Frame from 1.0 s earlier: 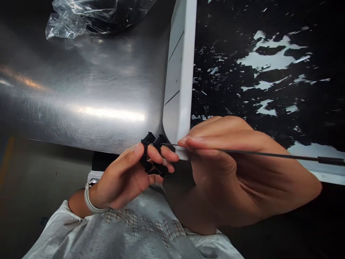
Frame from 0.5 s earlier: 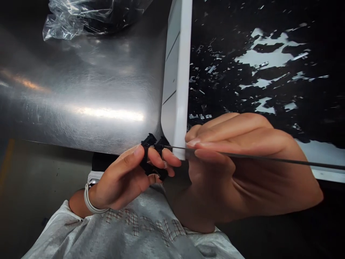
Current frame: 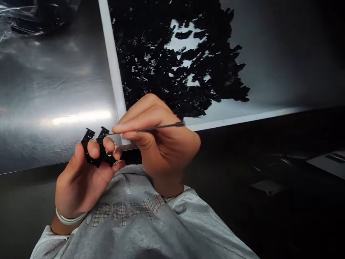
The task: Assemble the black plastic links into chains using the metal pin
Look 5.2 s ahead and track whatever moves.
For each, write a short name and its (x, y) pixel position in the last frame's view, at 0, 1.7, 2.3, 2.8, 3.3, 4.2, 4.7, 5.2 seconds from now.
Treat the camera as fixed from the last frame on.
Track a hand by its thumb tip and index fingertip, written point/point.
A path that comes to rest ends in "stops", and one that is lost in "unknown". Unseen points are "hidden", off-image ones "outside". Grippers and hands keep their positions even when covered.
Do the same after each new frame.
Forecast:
black plastic links: (98, 147) (105, 147) (106, 144) (104, 145) (106, 159) (116, 164) (115, 161) (111, 149)
long metal pin: hidden (167, 135) (168, 137) (169, 139) (192, 124) (144, 136) (146, 131) hidden
left hand: (83, 140)/(92, 154) (94, 139)/(108, 157) (93, 139)/(108, 156) (92, 138)/(107, 156) (88, 149)/(101, 183) (99, 153)/(108, 178) (99, 144)/(111, 167) (99, 139)/(113, 152)

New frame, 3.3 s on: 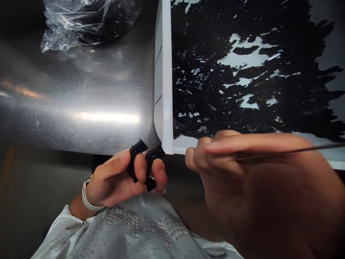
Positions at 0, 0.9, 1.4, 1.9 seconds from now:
black plastic links: (146, 162) (153, 170) (153, 166) (148, 154)
long metal pin: hidden (194, 150) (206, 147) hidden
left hand: (130, 148)/(137, 183) (138, 155)/(140, 181) (139, 146)/(147, 171) (137, 141)/(149, 157)
right hand: (235, 140)/(197, 140) (163, 166)/(166, 170) unknown

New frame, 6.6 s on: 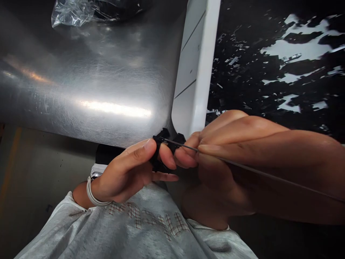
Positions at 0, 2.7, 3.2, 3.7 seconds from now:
black plastic links: (168, 145) (191, 184) (187, 180) (187, 181)
left hand: (157, 135)/(169, 166) (186, 159)/(186, 210) (179, 155)/(184, 199) (174, 152)/(181, 195)

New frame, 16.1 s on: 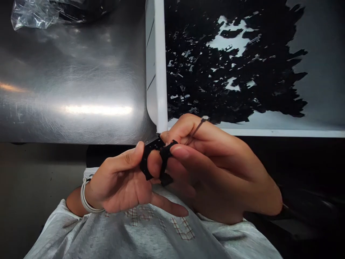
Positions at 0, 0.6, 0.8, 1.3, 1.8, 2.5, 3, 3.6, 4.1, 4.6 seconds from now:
black plastic links: (158, 155) (161, 155) (162, 154) (163, 154) (159, 152) (160, 154) (160, 151) (160, 156) (160, 177) (152, 175)
long metal pin: (195, 132) (199, 134) (199, 134) (200, 135) (202, 133) (202, 134) (210, 134) (208, 136) (215, 155) (211, 161)
left hand: (141, 139)/(147, 172) (145, 140)/(154, 175) (148, 146)/(155, 182) (150, 146)/(154, 185) (151, 143)/(147, 181) (151, 142)/(145, 185) (149, 141)/(146, 182) (145, 146)/(154, 185) (141, 163)/(159, 204) (133, 163)/(142, 197)
right hand: (170, 146)/(175, 156) (177, 146)/(173, 152) (174, 149)/(173, 152) (169, 153)/(173, 152) (167, 145)/(168, 146) (166, 150)/(169, 149) (170, 149)/(166, 146) (173, 150)/(165, 148) (160, 176)/(172, 165) (179, 175)/(167, 165)

